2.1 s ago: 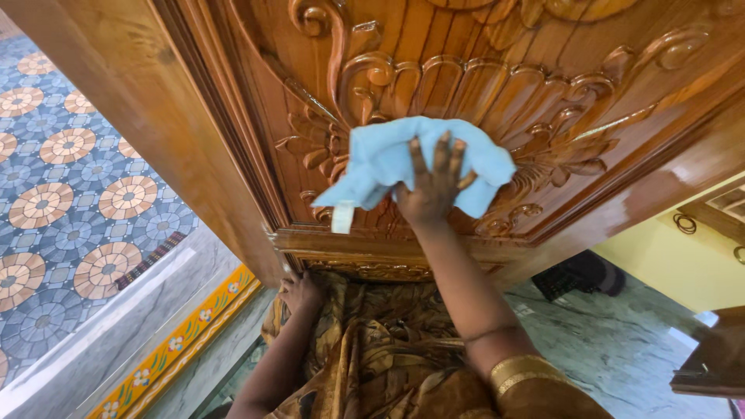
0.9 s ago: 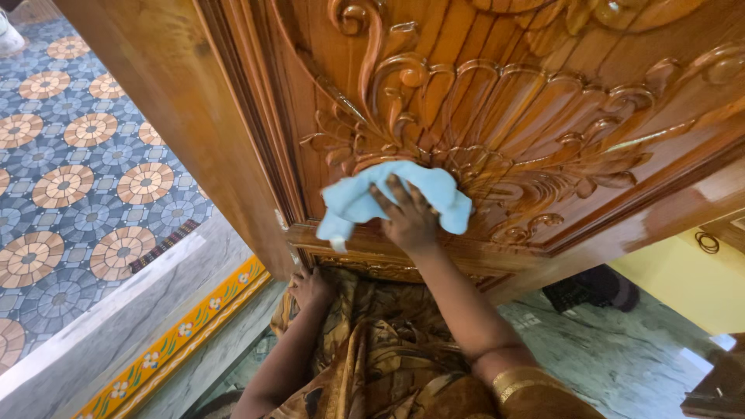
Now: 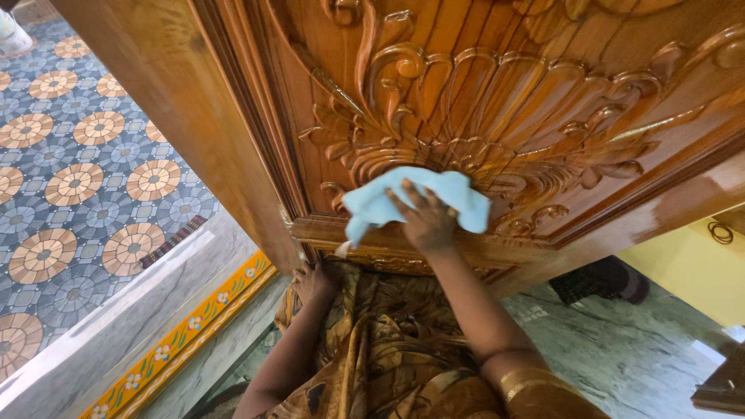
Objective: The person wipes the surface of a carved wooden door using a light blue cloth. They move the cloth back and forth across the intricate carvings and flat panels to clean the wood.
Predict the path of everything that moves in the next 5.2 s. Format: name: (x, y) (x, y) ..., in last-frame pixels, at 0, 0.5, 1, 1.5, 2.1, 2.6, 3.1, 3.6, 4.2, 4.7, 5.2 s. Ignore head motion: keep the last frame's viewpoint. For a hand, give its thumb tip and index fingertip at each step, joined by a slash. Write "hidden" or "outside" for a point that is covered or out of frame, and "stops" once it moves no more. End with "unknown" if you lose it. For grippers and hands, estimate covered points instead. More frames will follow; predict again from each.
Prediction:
light blue cloth: (416, 198) (449, 163) (537, 185) (509, 204) (527, 184) (586, 195) (495, 205) (455, 178) (456, 165) (448, 191) (357, 169)
right hand: (411, 202)/(387, 190) (418, 177)/(436, 149) (502, 178)/(546, 162) (489, 217)/(504, 184) (504, 202)/(540, 163) (555, 191)/(619, 177) (479, 213)/(491, 187) (441, 182)/(454, 157) (433, 177)/(453, 141) (429, 206)/(444, 174) (361, 172)/(337, 156)

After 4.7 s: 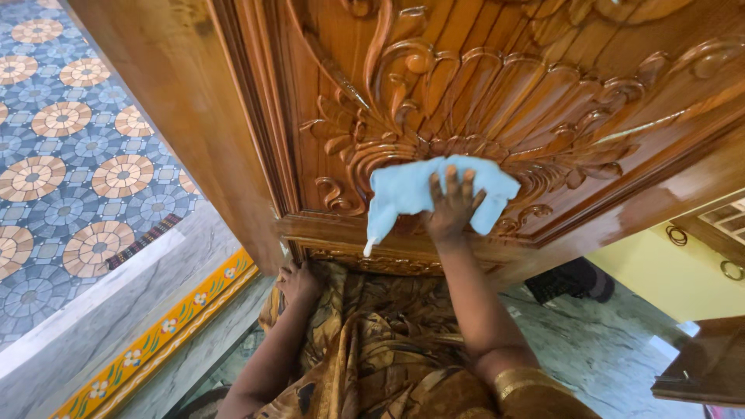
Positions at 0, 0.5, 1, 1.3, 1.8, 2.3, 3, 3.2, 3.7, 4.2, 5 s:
light blue cloth: (438, 189) (349, 166) (460, 157) (427, 192) (545, 175) (565, 201) (539, 215) (587, 197) (516, 208) (524, 174) (438, 183)
right hand: (420, 203)/(434, 172) (352, 169)/(329, 153) (436, 180)/(452, 143) (434, 198)/(411, 181) (532, 188)/(558, 154) (552, 198)/(580, 183) (511, 217)/(538, 198) (576, 196)/(611, 172) (499, 222)/(515, 189) (513, 187)/(536, 150) (425, 189)/(438, 163)

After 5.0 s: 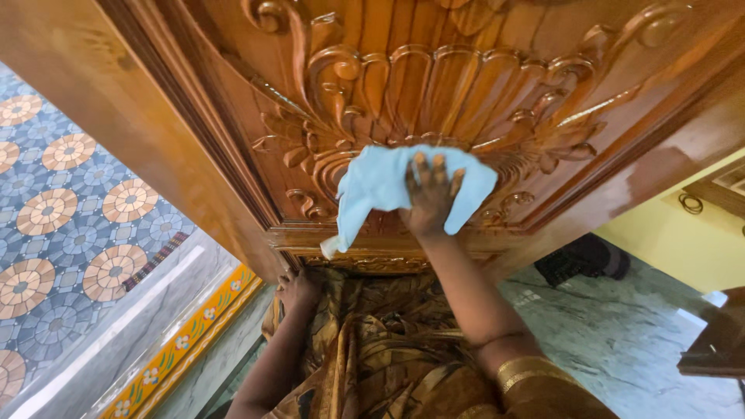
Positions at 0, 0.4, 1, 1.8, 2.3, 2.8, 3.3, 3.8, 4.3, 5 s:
light blue cloth: (410, 184) (454, 189) (390, 203) (333, 206) (416, 259) (415, 265) (384, 268) (432, 269) (424, 267) (400, 279)
left hand: (322, 278)/(302, 265) (320, 279)/(304, 266) (322, 280)/(300, 266) (317, 276)/(302, 265) (342, 265)/(337, 247) (388, 258)/(388, 239) (385, 247)/(387, 247) (399, 249)/(387, 234) (397, 248)/(396, 251) (395, 246)/(391, 243)
right hand: (397, 191)/(407, 163) (433, 190)/(458, 168) (382, 210)/(383, 184) (330, 206)/(314, 193) (385, 242)/(376, 214) (410, 244)/(387, 225) (505, 227)/(489, 201) (451, 254)/(454, 234) (448, 256)/(458, 233) (438, 281)/(398, 270)

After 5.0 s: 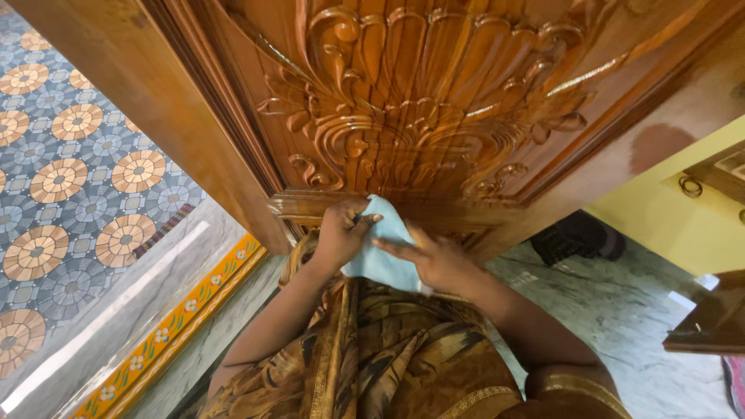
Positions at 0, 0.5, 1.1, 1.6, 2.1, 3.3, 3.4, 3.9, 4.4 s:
light blue cloth: (384, 247) (351, 198) (348, 240) (360, 260) (407, 232) (345, 126) (348, 123) (451, 131) (523, 143)
left hand: (379, 214)/(375, 211) (401, 309)/(421, 292) (354, 223)/(362, 199) (345, 235)/(345, 210) (386, 237)/(352, 190) (353, 245)/(356, 233) (364, 227)/(360, 209) (439, 166)/(443, 131) (488, 181)/(520, 155)
right hand: (422, 250)/(383, 238) (382, 208)/(355, 167) (390, 252)/(389, 205) (397, 248)/(396, 221) (416, 240)/(408, 220) (336, 141)/(305, 118) (337, 148)/(313, 121) (438, 152)/(436, 123) (480, 173)/(521, 128)

